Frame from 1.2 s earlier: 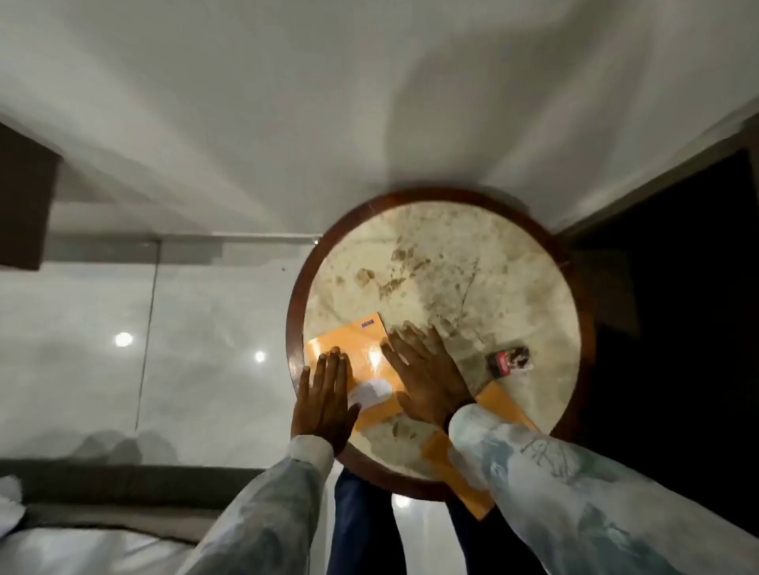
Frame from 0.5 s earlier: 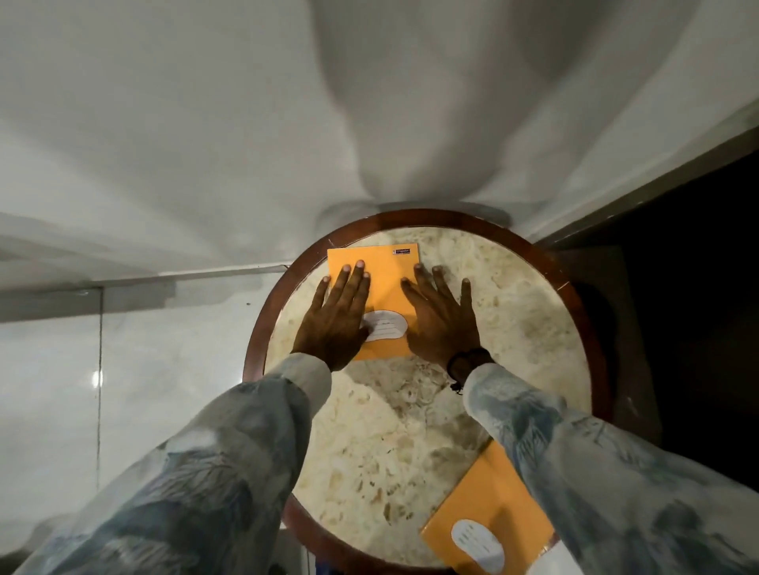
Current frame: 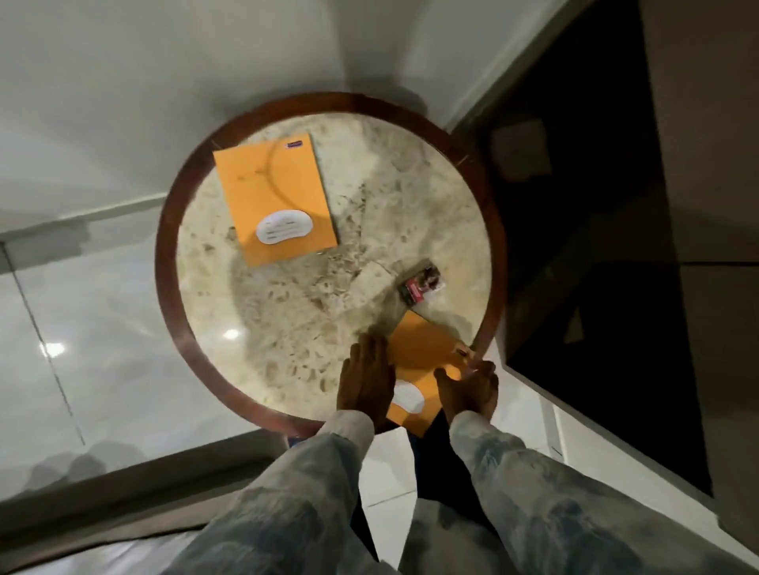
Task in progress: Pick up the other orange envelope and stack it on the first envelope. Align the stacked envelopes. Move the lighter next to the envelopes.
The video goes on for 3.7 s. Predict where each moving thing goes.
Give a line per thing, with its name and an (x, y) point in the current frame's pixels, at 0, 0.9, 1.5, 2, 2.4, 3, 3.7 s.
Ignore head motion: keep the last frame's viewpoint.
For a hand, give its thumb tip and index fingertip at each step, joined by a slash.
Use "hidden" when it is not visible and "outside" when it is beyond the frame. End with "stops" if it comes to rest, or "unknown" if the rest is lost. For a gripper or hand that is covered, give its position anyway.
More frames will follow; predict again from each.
orange envelope with white label: (276, 199) (278, 167) (279, 138) hidden hidden hidden hidden
orange envelope with white label: (423, 370) (275, 201) (281, 158) (288, 185) stops
small red and black lighter: (419, 285) (419, 285) (419, 285) (418, 282) (417, 280) (416, 277) (368, 142)
left hand: (388, 365)/(379, 336) (240, 201)/(221, 199) (244, 181)/(218, 162) (267, 194)/(244, 187) (266, 197)/(241, 186) (319, 204)/(293, 166) (320, 202)/(293, 165)
right hand: (436, 372)/(465, 371) (306, 198)/(321, 192) (305, 152)/(315, 116) (309, 166)/(327, 166) (309, 167)/(333, 171) (402, 283)/(421, 263) (358, 154)/(379, 125)

